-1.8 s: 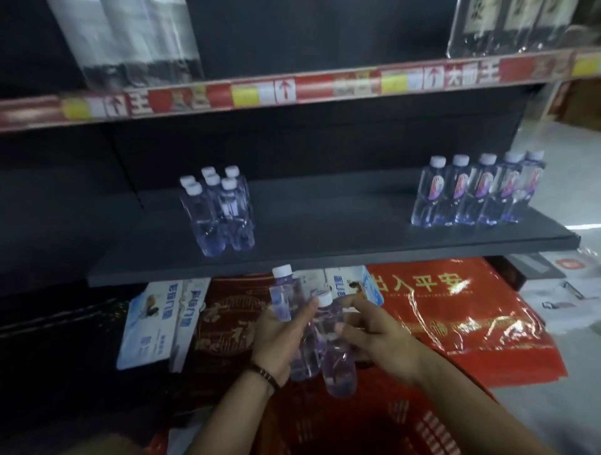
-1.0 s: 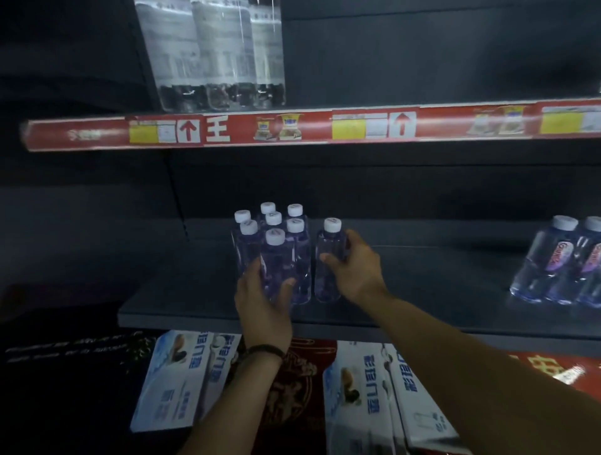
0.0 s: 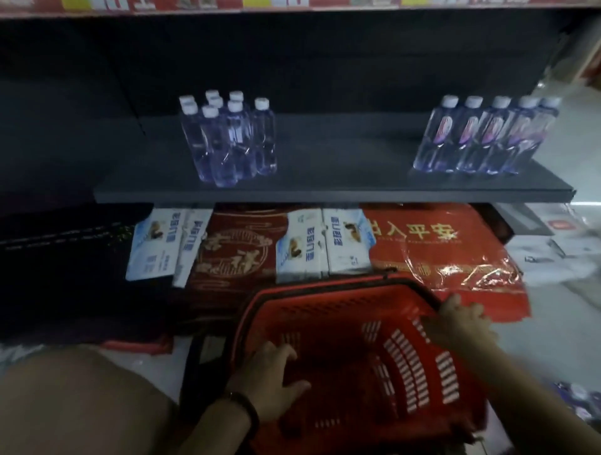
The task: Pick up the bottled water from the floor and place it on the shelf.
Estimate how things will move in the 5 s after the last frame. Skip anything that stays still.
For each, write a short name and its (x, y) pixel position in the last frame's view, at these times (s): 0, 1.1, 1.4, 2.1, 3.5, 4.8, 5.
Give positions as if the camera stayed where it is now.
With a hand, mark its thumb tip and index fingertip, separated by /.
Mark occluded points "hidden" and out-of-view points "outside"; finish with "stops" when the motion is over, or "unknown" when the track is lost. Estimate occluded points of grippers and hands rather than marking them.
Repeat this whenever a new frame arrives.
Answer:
red shopping basket: (357, 366) outside outside outside hidden hidden hidden
clear labelled water bottle: hidden hidden hidden hidden outside (520, 176) (431, 85)
clear labelled water bottle: hidden hidden hidden hidden outside outside (520, 82)
left hand: (310, 381)/(299, 357) (159, 409)/(134, 394) (80, 426)/(37, 425) (326, 263)/(320, 273) outside (530, 162)/(525, 178) (432, 101)/(428, 95)
right hand: (416, 314)/(453, 306) (140, 379)/(155, 358) (72, 407)/(86, 387) (323, 274)/(322, 274) outside (572, 219)/(568, 187) (461, 110)/(473, 88)

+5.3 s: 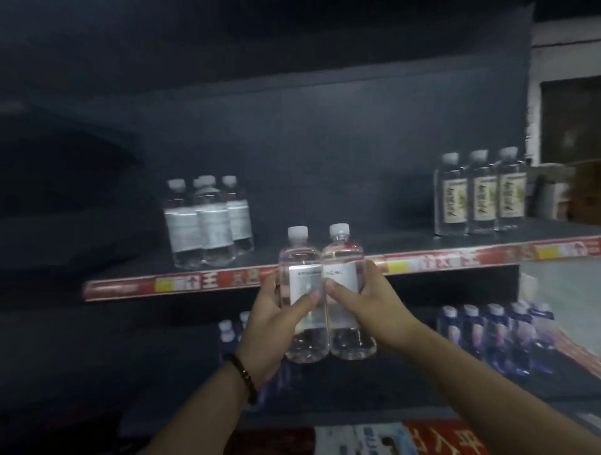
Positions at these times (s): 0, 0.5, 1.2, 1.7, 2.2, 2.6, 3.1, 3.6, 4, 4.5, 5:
clear labelled water bottle: (302, 296) (170, 212) (175, 220) (165, 214) stops
clear labelled water bottle: (347, 293) (242, 208) (239, 218) (238, 211) stops
clear labelled water bottle: outside outside outside outside outside outside outside outside outside outside (481, 420)
clear labelled water bottle: outside outside outside outside outside outside outside outside outside outside (535, 431)
left hand: (318, 295)/(305, 274) (201, 214)/(163, 201) (198, 223)/(159, 212) (223, 252)/(200, 229) outside outside outside outside outside outside (507, 382)/(482, 367)
right hand: (325, 283)/(334, 265) (227, 199)/(250, 188) (228, 217)/(254, 204) (262, 235)/(272, 220) outside outside outside outside outside outside (542, 436)/(529, 404)

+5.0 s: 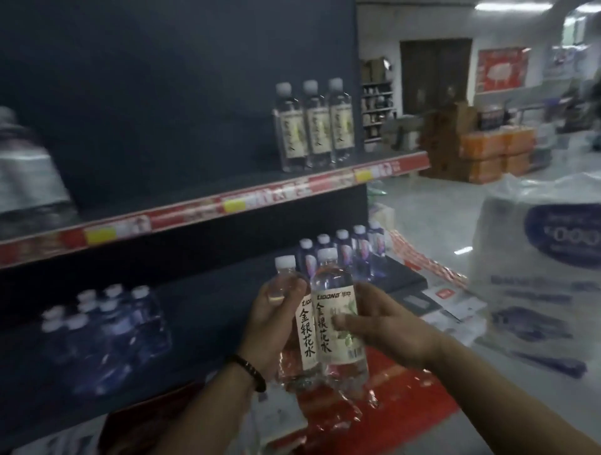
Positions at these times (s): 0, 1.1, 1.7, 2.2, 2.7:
clear labelled water bottle: (294, 324) outside outside stops
clear labelled water bottle: (337, 319) outside outside stops
left hand: (308, 285)/(302, 279) outside outside outside (349, 361)/(352, 361)
right hand: (337, 321)/(336, 299) outside/(11, 135) outside/(24, 160) (36, 195)/(45, 194) (412, 317)/(410, 327)

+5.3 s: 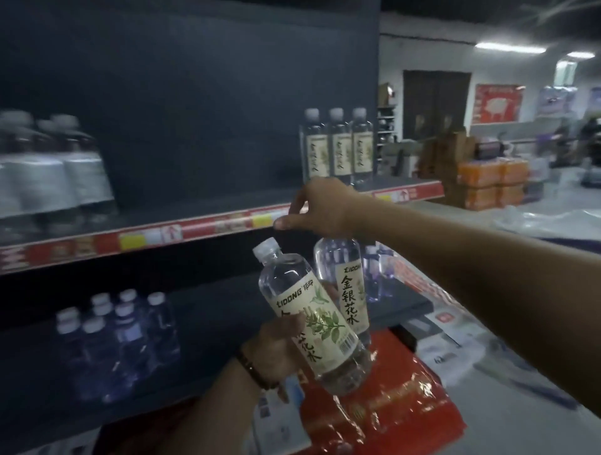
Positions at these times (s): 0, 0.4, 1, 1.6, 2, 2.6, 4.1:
clear labelled water bottle: hidden (143, 254) outside outside outside stops
clear labelled water bottle: hidden (183, 209) (80, 155) (76, 168) (65, 161) stops
right hand: (273, 222)/(295, 222) (185, 214)/(180, 209) (60, 146)/(99, 148) (82, 189)/(110, 165) (96, 195)/(129, 174) (416, 294)/(416, 292) outside

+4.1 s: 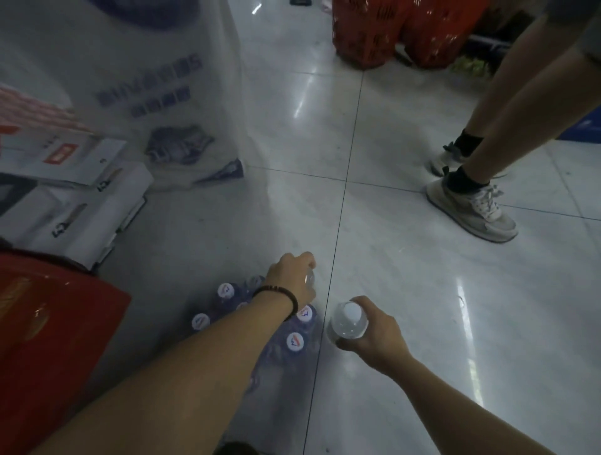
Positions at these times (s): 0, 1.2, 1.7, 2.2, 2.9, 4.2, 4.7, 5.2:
small purple water bottle: hidden hidden hidden hidden hidden (222, 390) (238, 399) (147, 440)
small purple water bottle: hidden hidden hidden hidden hidden (249, 356) (256, 370) (226, 407)

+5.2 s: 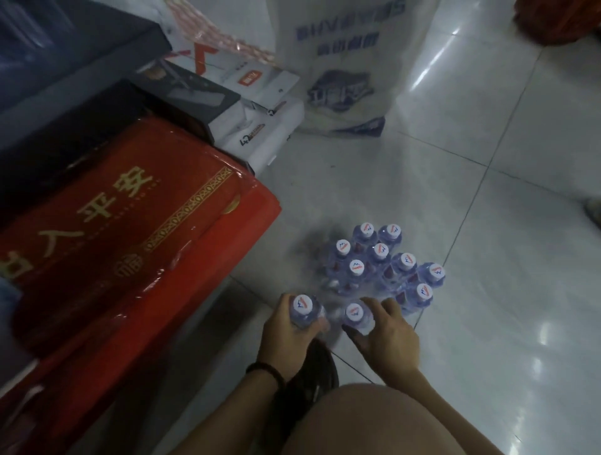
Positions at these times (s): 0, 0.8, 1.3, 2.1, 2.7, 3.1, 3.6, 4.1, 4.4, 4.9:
pair of small purple water bottles: (346, 267) (346, 267) (346, 267) (346, 267) (346, 267) (346, 267) (346, 267) (338, 270) (314, 273) outside

